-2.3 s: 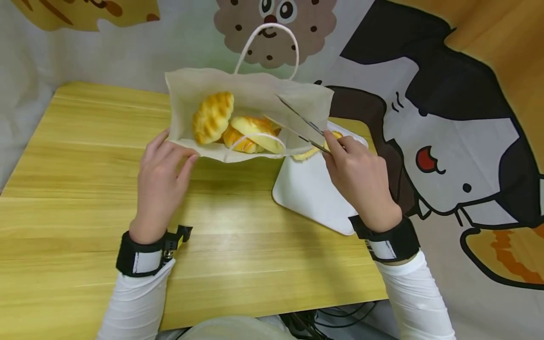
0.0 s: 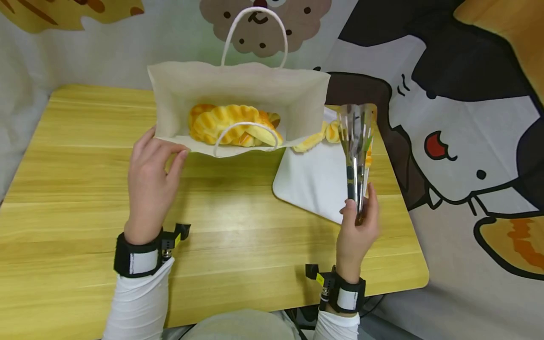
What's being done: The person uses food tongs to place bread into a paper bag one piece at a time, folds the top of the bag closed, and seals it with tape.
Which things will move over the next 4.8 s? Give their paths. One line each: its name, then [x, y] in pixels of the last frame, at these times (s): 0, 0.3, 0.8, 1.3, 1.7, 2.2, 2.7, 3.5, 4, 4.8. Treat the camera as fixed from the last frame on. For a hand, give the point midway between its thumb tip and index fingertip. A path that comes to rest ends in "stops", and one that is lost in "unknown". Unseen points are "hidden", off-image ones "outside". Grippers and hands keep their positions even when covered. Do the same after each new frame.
metal food tongs: [357, 162] [357, 170] [351, 178] [366, 188] [381, 193] [382, 188] [383, 182] [383, 172] [384, 169] [376, 167]
short rectangular bread: [368, 154] [368, 154] [368, 154] [368, 154] [368, 154] [368, 154] [368, 154] [368, 154] [368, 154] [359, 146]
right hand: [365, 192] [354, 198] [352, 204] [365, 211] [381, 217] [387, 211] [389, 203] [392, 190] [397, 187] [392, 184]

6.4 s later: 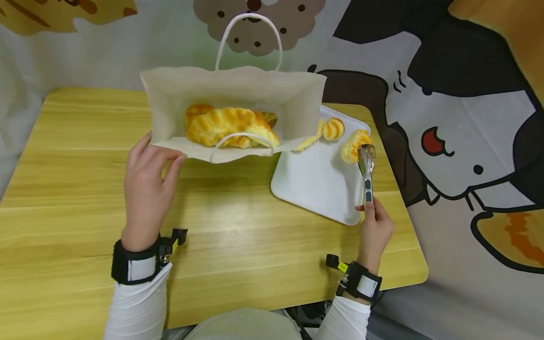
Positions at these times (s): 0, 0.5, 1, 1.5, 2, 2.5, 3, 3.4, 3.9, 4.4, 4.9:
metal food tongs: [367, 177] [366, 174] [375, 163] [375, 149] [365, 142] [342, 147] [333, 154] [329, 161] [322, 157] [310, 145] [305, 139]
short rectangular bread: [355, 147] [353, 141] [361, 121] [356, 95] [341, 82] [312, 90] [302, 99] [298, 108] [290, 114] [279, 110] [275, 109]
right hand: [375, 199] [375, 199] [382, 192] [385, 184] [375, 179] [358, 186] [348, 190] [347, 196] [343, 185] [330, 164] [327, 158]

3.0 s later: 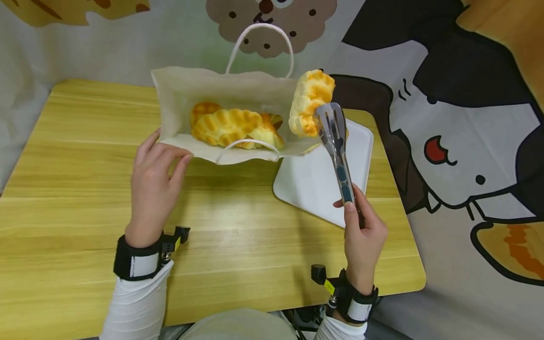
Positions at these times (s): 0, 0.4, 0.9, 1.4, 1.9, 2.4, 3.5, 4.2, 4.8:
metal food tongs: [339, 159] [336, 166] [328, 161] [317, 148] [312, 142] [321, 143] [363, 152] [347, 176] [335, 177]
short rectangular bread: [311, 103] [307, 111] [299, 117] [288, 113] [284, 112] [289, 126] stops
left hand: [191, 155] [191, 155] [190, 157] [190, 158] [192, 157] [193, 157] [189, 151] [188, 147] [175, 141]
right hand: [354, 194] [352, 200] [348, 189] [337, 168] [334, 162] [341, 168] [375, 182] [358, 201] [347, 200]

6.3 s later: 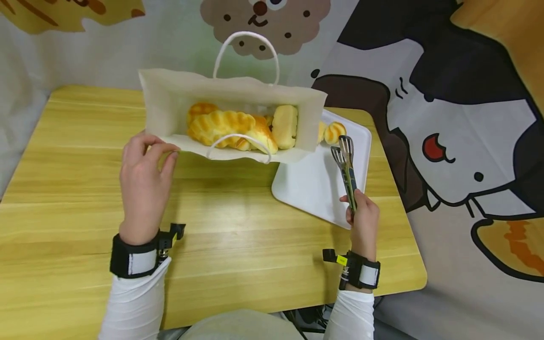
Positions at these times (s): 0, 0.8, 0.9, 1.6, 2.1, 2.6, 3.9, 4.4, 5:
metal food tongs: [347, 171] [332, 167] [331, 166] [335, 167] [352, 175] [354, 175] [332, 164] [321, 176] [311, 184]
round striped bun: [335, 133] [335, 133] [335, 133] [340, 132] [356, 139] [355, 135] [312, 96] [292, 113] [276, 129]
right hand: [356, 191] [340, 178] [337, 178] [340, 182] [354, 198] [358, 199] [350, 202] [344, 210] [337, 215]

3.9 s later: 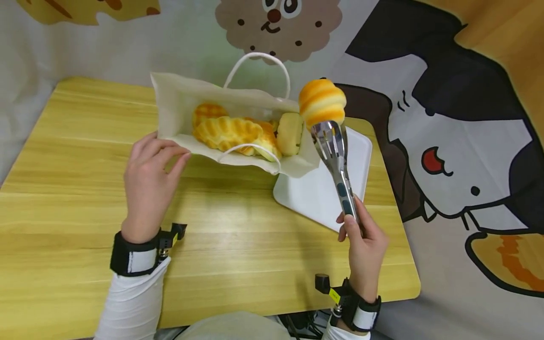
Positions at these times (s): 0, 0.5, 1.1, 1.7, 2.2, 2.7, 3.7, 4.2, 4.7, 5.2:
metal food tongs: [338, 170] [326, 181] [316, 188] [277, 157] [241, 135] [256, 136] [337, 162] [366, 171] [350, 181] [327, 179]
round striped bun: [322, 104] [301, 119] [284, 133] [235, 121] [191, 126] stops
right hand: [354, 207] [347, 215] [340, 220] [306, 176] [273, 149] [287, 151] [358, 198] [373, 203] [356, 204] [335, 196]

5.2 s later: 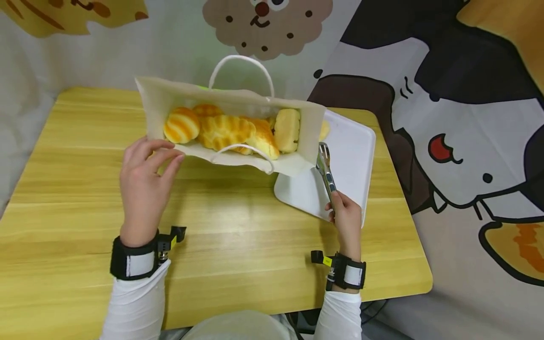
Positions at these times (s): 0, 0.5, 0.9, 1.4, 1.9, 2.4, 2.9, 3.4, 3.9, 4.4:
metal food tongs: [326, 174] [323, 172] [321, 171] [328, 170] [353, 168] [386, 164] [372, 169] [336, 175] [319, 166] [324, 158]
long ridged pale bread: [325, 130] [325, 130] [325, 130] [328, 133] [354, 130] [400, 95] [369, 83] [289, 113] [263, 128] [267, 122]
right hand: [335, 192] [331, 185] [327, 180] [337, 186] [361, 191] [391, 193] [386, 198] [366, 203] [350, 189] [345, 171]

